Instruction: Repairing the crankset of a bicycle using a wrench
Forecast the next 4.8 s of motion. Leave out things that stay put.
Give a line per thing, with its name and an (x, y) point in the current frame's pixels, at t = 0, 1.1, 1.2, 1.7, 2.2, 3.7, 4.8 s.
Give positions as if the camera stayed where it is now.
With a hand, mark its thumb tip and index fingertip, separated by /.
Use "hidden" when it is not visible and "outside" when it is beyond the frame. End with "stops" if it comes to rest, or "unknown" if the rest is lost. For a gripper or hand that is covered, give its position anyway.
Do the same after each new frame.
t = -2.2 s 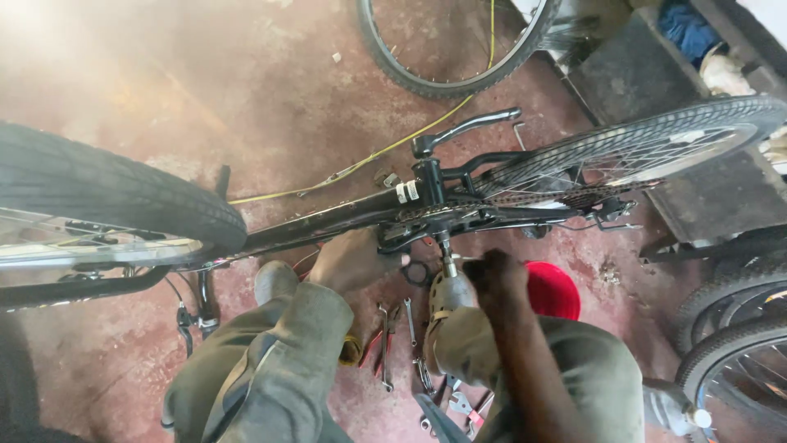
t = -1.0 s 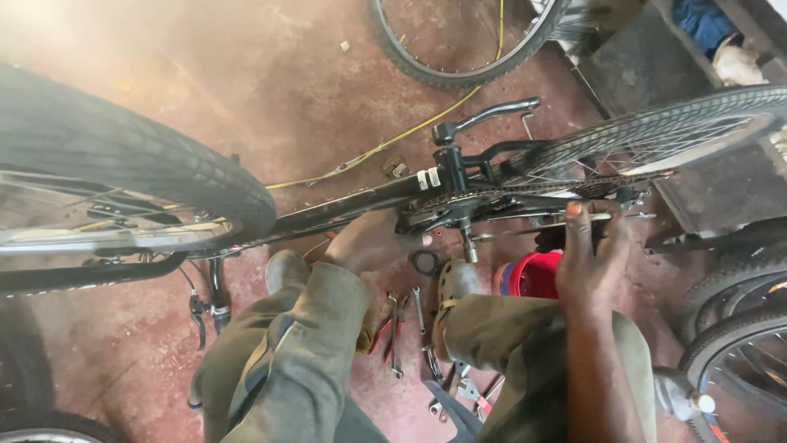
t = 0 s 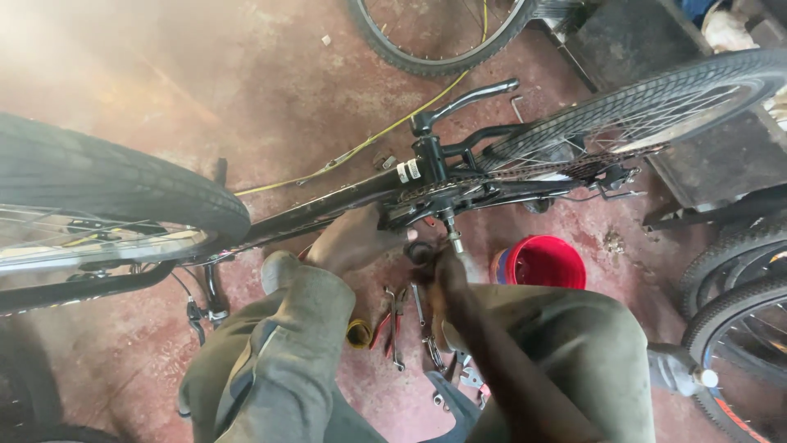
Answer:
silver open-end wrench: (448, 250) (509, 241) (510, 238) (505, 228) (472, 240) (527, 232) (423, 288)
right hand: (433, 251)/(429, 244) (509, 231)/(520, 229) (510, 228)/(519, 231) (513, 210)/(522, 223) (479, 228)/(488, 230) (554, 210)/(534, 226) (417, 291)/(391, 310)

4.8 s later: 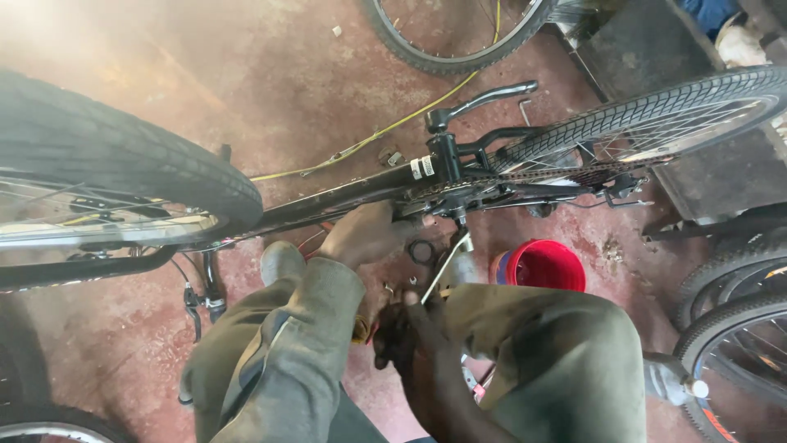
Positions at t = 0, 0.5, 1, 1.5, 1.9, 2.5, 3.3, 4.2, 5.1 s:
silver open-end wrench: (434, 283) (521, 221) (574, 237) (533, 254) (533, 216) (536, 211) (533, 208) (535, 208) (539, 221)
left hand: (432, 223)/(415, 211) (419, 230)/(402, 215) (424, 229)/(399, 198) (465, 239)/(464, 248) (491, 248)/(481, 251) (481, 228)/(483, 248) (495, 240)/(475, 247) (498, 229)/(482, 230) (402, 201)/(381, 200)
right hand: (428, 286)/(401, 303) (570, 195)/(559, 211) (634, 190)/(611, 202) (535, 196)/(520, 209) (512, 211)/(516, 183) (509, 203)/(513, 185) (509, 202)/(513, 185) (509, 202)/(511, 185) (658, 191)/(578, 214)

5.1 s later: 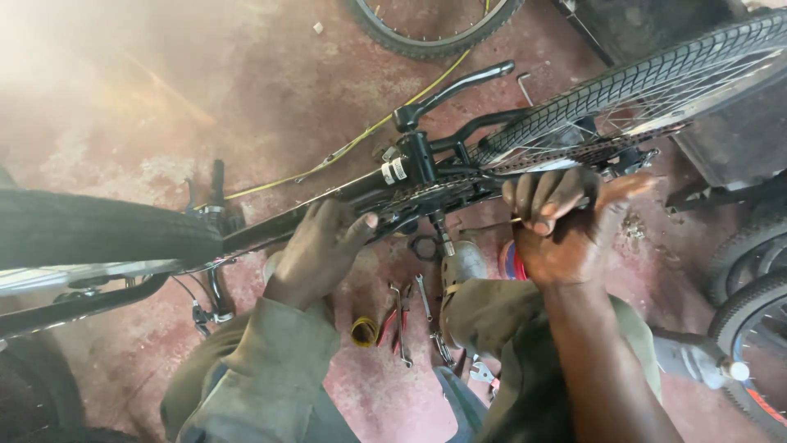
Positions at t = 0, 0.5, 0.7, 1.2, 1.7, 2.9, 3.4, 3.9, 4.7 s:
silver open-end wrench: (507, 224) (493, 227) (492, 225) (508, 220) (493, 226) (510, 213) (473, 227) (468, 229) (460, 233)
left hand: (371, 208)/(352, 207) (399, 234)/(374, 218) (395, 237)/(371, 218) (401, 241)/(374, 214) (405, 241)/(376, 218) (401, 242)/(375, 220) (386, 245)/(371, 241) (389, 242)/(375, 226) (380, 243)/(370, 232)
right hand: (639, 179)/(550, 212) (564, 184)/(538, 224) (553, 177)/(525, 209) (544, 181)/(543, 176) (510, 193)/(517, 201) (505, 226)/(507, 219) (494, 227)/(491, 233) (459, 238)/(489, 257) (504, 232)/(518, 233)

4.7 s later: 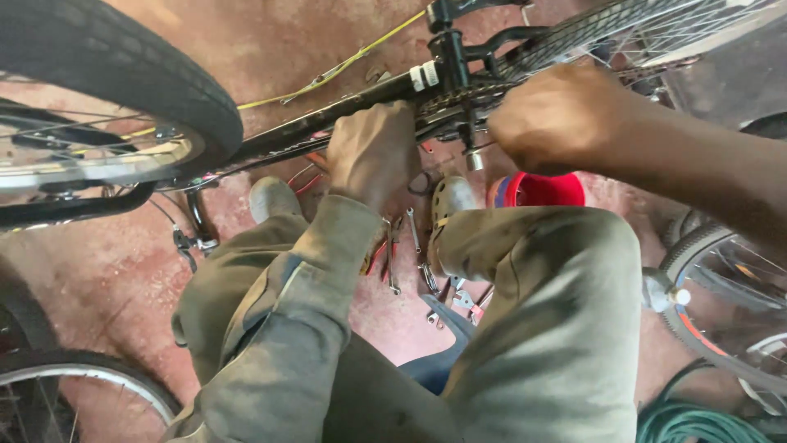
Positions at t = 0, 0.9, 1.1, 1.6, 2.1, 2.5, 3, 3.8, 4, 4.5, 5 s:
silver open-end wrench: (489, 145) (522, 134) (523, 133) (504, 144) (508, 145) (503, 150) (473, 163) (536, 153) (529, 151) (515, 148) (509, 148)
black crankset with chainrings: (459, 111) (466, 108) (464, 109) (464, 114) (459, 113) (451, 122) (439, 130) (449, 118) (459, 105) (462, 109) (460, 113)
left hand: (401, 156)/(390, 145) (401, 149)/(401, 136) (403, 141)/(399, 132) (406, 151)/(407, 150) (408, 154)/(398, 146) (424, 160)/(405, 150) (380, 142)/(398, 143) (407, 177)/(390, 163) (440, 160)/(384, 160) (413, 143)/(412, 157) (399, 154)/(392, 148)
right hand: (538, 143)/(550, 146) (533, 145)/(560, 137) (519, 148)/(560, 132) (510, 150)/(543, 136) (518, 151)/(540, 141) (500, 159)/(501, 156) (460, 158)/(468, 154) (549, 159)/(561, 161) (546, 161)/(551, 164) (548, 144)/(550, 151) (546, 143)/(559, 150)

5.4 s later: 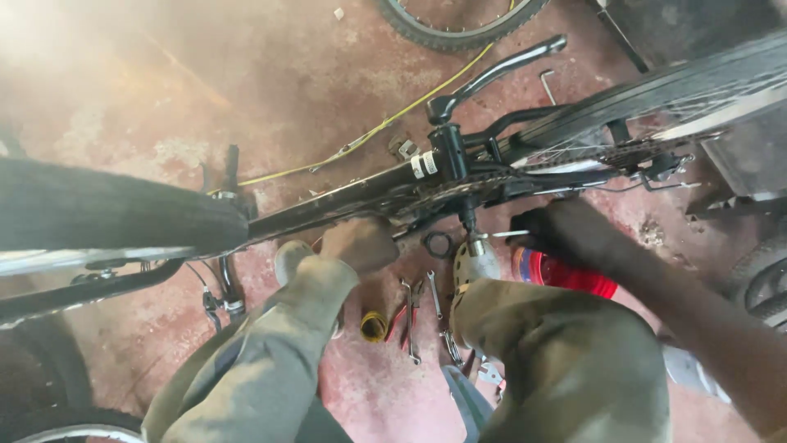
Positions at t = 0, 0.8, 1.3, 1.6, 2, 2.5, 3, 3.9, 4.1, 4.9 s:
silver open-end wrench: (519, 233) (541, 228) (546, 235) (543, 233) (534, 226) (484, 235) (485, 250) (515, 247) (511, 245) (499, 244)
left hand: (392, 257)/(379, 248) (388, 258)/(369, 254) (469, 235)/(441, 211) (442, 233)/(419, 226) (364, 250)/(374, 237) (378, 230)/(374, 243) (391, 234)/(376, 242) (406, 241)/(386, 240) (404, 237)/(388, 237) (410, 232)/(386, 238)
right hand: (516, 244)/(513, 235) (566, 251)/(544, 230) (561, 250)/(548, 226) (546, 246)/(545, 228) (549, 228)/(542, 223) (486, 235)/(485, 234) (473, 249)/(485, 247) (477, 228)/(472, 233) (482, 227)/(461, 227) (462, 224)/(460, 220)

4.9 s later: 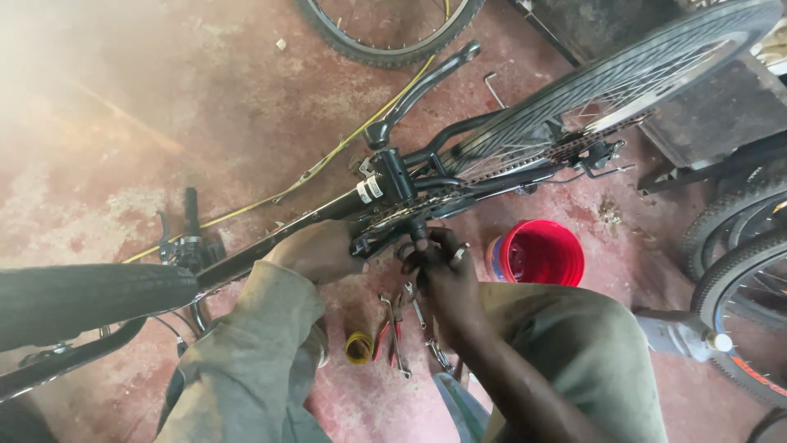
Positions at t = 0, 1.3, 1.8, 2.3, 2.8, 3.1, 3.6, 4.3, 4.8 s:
silver open-end wrench: (459, 256) (434, 266) (419, 296) (442, 265) (441, 252) (438, 247) (441, 248) (433, 258) (442, 275)
metal crank puller: (421, 239) (422, 245) (421, 234) (423, 244) (423, 236) (426, 233) (437, 234) hidden hidden
black crankset with chainrings: (408, 215) (409, 219) (411, 219) (411, 220) (437, 207) (438, 210) (416, 219) (421, 230) (430, 242)
left hand: (371, 257)/(348, 267) (361, 257)/(352, 266) (361, 260)/(356, 264) (355, 208)/(392, 181) (453, 173)/(454, 174) (463, 185)/(446, 189) (418, 185)/(395, 197) (387, 201)/(380, 217) (391, 222)/(377, 237)
right hand: (420, 242)/(419, 237) (406, 249)/(418, 244) (419, 241)/(409, 253) (395, 244)/(400, 247) (400, 235)/(403, 240) (398, 236)/(408, 251) (403, 237)/(414, 261) (407, 249)/(415, 255) (420, 259)/(420, 268)

